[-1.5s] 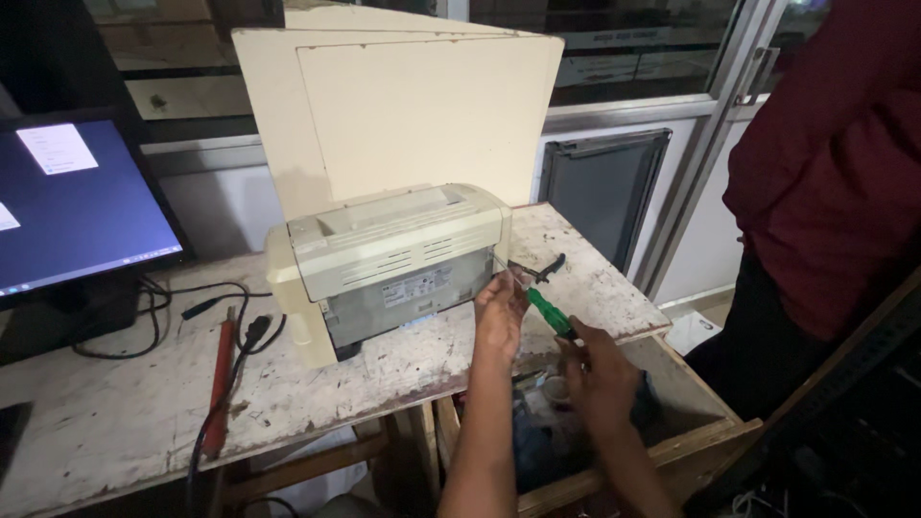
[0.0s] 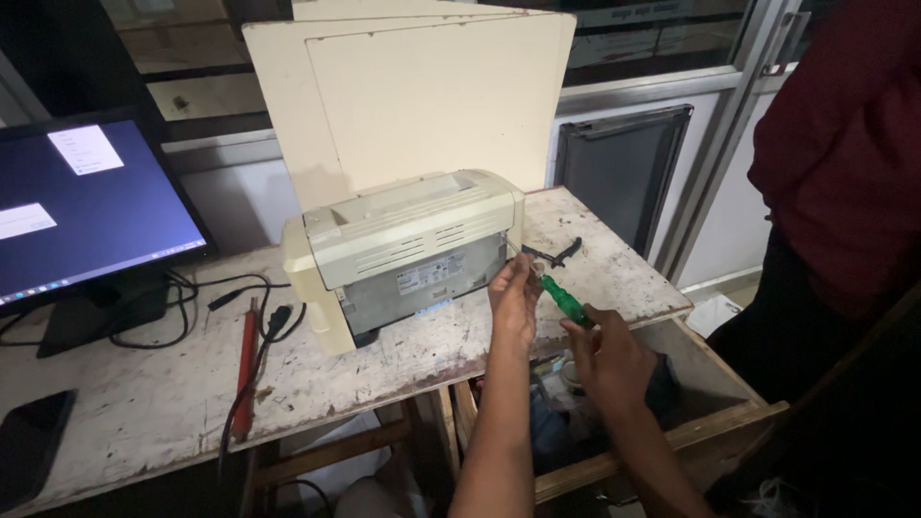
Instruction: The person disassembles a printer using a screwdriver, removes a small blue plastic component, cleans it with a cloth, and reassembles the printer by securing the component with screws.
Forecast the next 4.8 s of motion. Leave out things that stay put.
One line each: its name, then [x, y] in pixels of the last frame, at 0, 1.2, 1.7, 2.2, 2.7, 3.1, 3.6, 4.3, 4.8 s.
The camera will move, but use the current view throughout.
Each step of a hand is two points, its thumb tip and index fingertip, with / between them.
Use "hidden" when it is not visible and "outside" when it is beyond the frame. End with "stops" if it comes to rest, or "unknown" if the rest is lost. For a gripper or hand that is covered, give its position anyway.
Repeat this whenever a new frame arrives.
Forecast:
green-handled screwdriver: [550, 286] [548, 293] [546, 291] [549, 292] [551, 292] [551, 291] [564, 282] [553, 298] [519, 330]
left hand: [522, 258]/[530, 259] [525, 262]/[534, 261] [523, 262]/[532, 261] [524, 263]/[533, 259] [527, 259]/[538, 260] [525, 261]/[536, 261] [506, 247]/[494, 243] [427, 270]/[373, 242] [448, 261]/[385, 242]
right hand: [568, 324]/[589, 315] [560, 330]/[586, 336] [565, 331]/[587, 326] [574, 317]/[584, 335] [562, 327]/[577, 328] [567, 324]/[576, 337] [599, 319]/[616, 300] [556, 261]/[536, 270] [502, 284]/[495, 284]

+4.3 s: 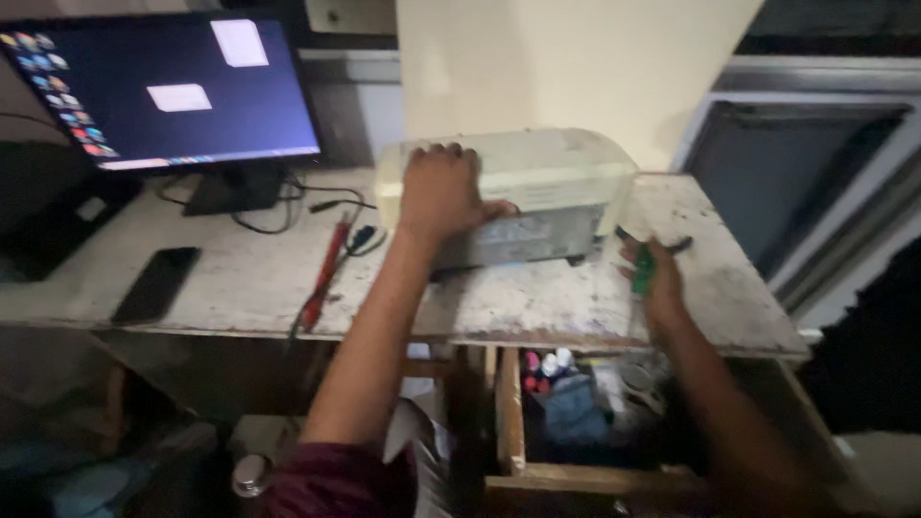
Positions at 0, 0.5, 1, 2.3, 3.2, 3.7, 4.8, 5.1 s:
green-handled screwdriver: [640, 279] [593, 302] [657, 317] [669, 279] [608, 158] [616, 142] [602, 146] [596, 141]
cream laser printer: [504, 201] [502, 198] [508, 223] [486, 179] [485, 179] [484, 182] [482, 200] [482, 203]
left hand: [512, 213]/[465, 172] [537, 209]/[478, 175] [547, 236]/[481, 201] [509, 111]/[453, 110] [487, 125]/[466, 84] [487, 115]/[459, 86] [479, 129]/[454, 105] [464, 139]/[445, 109]
right hand: [657, 241]/[631, 244] [588, 250]/[581, 248] [623, 266]/[615, 264] [684, 208]/[652, 237] [628, 114]/[679, 69] [640, 101]/[674, 73] [631, 109]/[657, 88] [606, 118]/[657, 78]

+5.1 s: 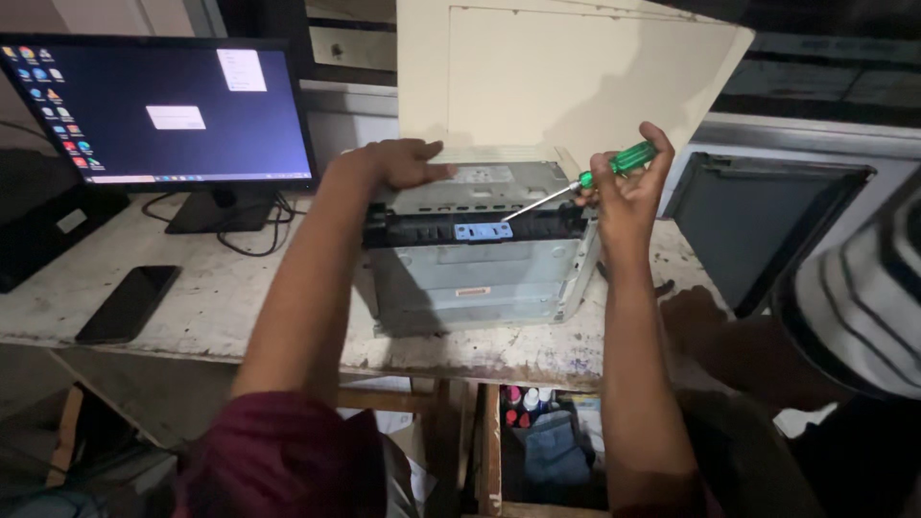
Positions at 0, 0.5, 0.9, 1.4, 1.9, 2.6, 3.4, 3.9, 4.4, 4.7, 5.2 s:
green-handled screwdriver: [586, 180] [573, 183] [546, 153] [530, 147] [534, 170] [518, 138] [518, 133] [510, 133] [519, 136] [516, 138] [522, 88]
left hand: [458, 171]/[440, 143] [443, 165]/[435, 148] [424, 152]/[413, 151] [416, 138]/[405, 140] [414, 134]/[402, 136] [410, 131]/[400, 139] [499, 94]/[511, 64] [524, 109]/[510, 111] [503, 167]/[508, 162] [507, 170]/[510, 164] [503, 177]/[505, 174]
right hand: [596, 158]/[644, 125] [585, 154]/[618, 128] [544, 126]/[595, 75] [522, 121]/[560, 70] [534, 145]/[569, 92] [507, 161]/[520, 138] [506, 161]/[507, 168] [504, 165]/[499, 165] [505, 185]/[506, 177] [506, 192]/[505, 182] [495, 54]/[525, 13]

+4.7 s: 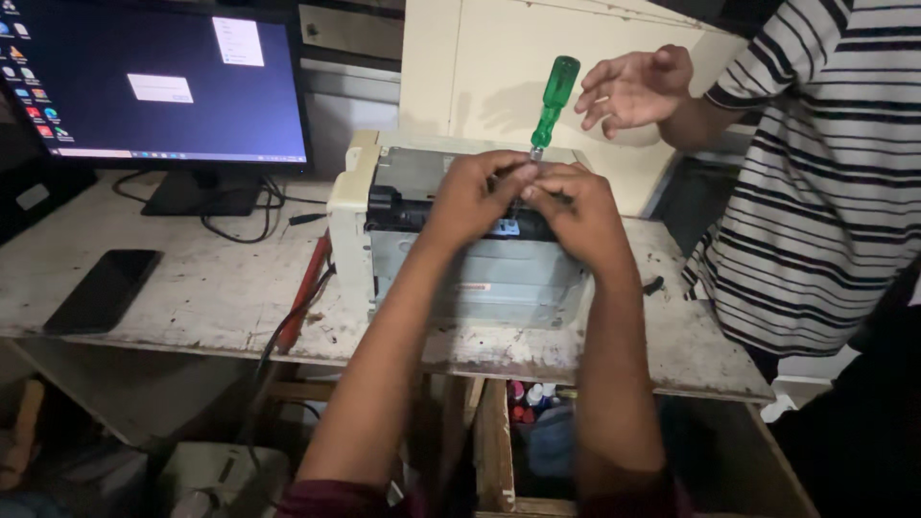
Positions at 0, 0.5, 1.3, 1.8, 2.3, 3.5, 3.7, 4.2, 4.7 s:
green-handled screwdriver: [540, 140] [552, 90] [544, 144] [528, 136] [537, 137] [539, 131] [556, 138] [564, 138] [584, 126]
left hand: [530, 172]/[531, 165] [524, 178]/[525, 176] [528, 184]/[527, 181] [525, 183]/[525, 182] [518, 181]/[516, 174] [531, 189]/[522, 181] [534, 200]/[521, 188] [514, 226]/[515, 212] [517, 202]/[511, 191]
right hand: [527, 194]/[526, 183] [531, 54]/[564, 14] [542, 99]/[569, 59] [525, 147]/[530, 123] [517, 151]/[532, 152] [534, 151]/[527, 155] [534, 171]/[535, 173] [540, 170]/[539, 153] [558, 161]/[560, 129]

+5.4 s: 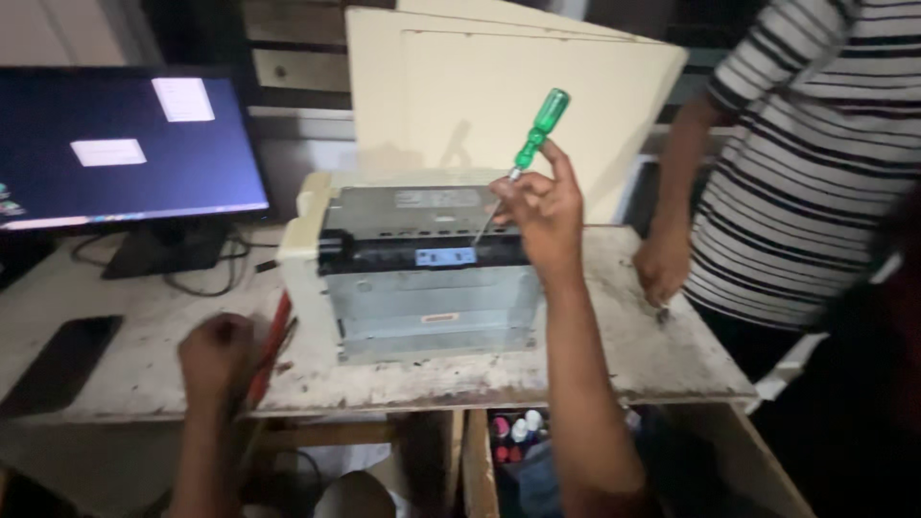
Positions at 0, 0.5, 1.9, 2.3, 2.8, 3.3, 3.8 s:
green-handled screwdriver: [522, 161] [457, 178] [413, 174] [423, 179] [420, 192] [418, 176] [399, 171]
left hand: [244, 322]/[239, 321] [237, 325]/[233, 316] [345, 179]/[340, 168] [421, 85]/[432, 113] [417, 97]/[420, 126] [414, 112]/[441, 105] [399, 150]/[405, 148]
right hand: [502, 186]/[534, 143] [443, 195]/[455, 153] [418, 218]/[413, 212] [424, 215]/[418, 215] [426, 218]/[421, 213] [420, 215]/[416, 209] [406, 225]/[407, 217]

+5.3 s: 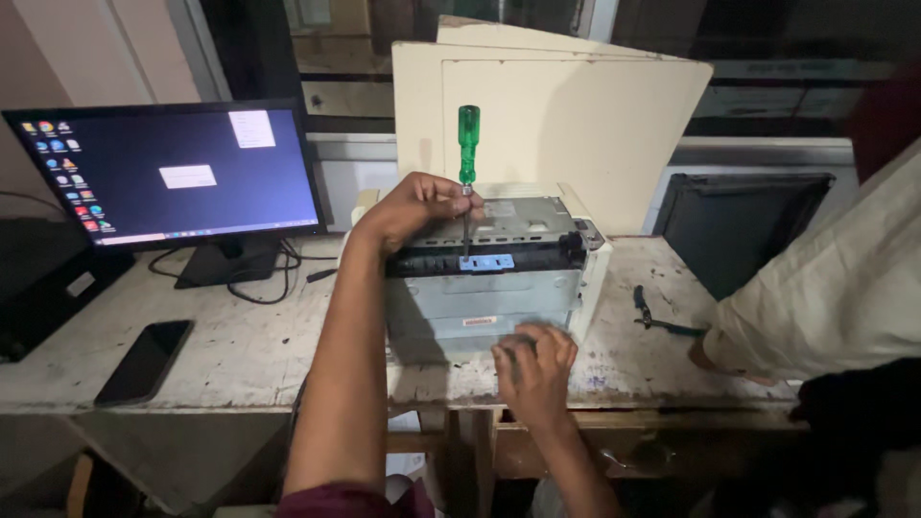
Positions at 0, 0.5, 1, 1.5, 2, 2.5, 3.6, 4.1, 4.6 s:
green-handled screwdriver: [468, 177] [475, 165] [473, 180] [476, 178] [476, 177] [471, 184] [523, 192] [521, 196] [531, 195]
left hand: [468, 208]/[477, 206] [471, 213]/[476, 210] [471, 213]/[477, 208] [475, 207]/[490, 208] [478, 218]/[473, 213] [477, 223]/[483, 217] [469, 251]/[486, 222] [462, 255]/[459, 253] [464, 263]/[463, 250]
right hand: [497, 348]/[505, 343] [448, 142]/[473, 100] [466, 120]/[454, 108] [490, 111]/[472, 104] [491, 110]/[473, 99] [470, 124]/[466, 111] [548, 162]/[549, 131] [550, 166]/[552, 146] [563, 168]/[564, 150]

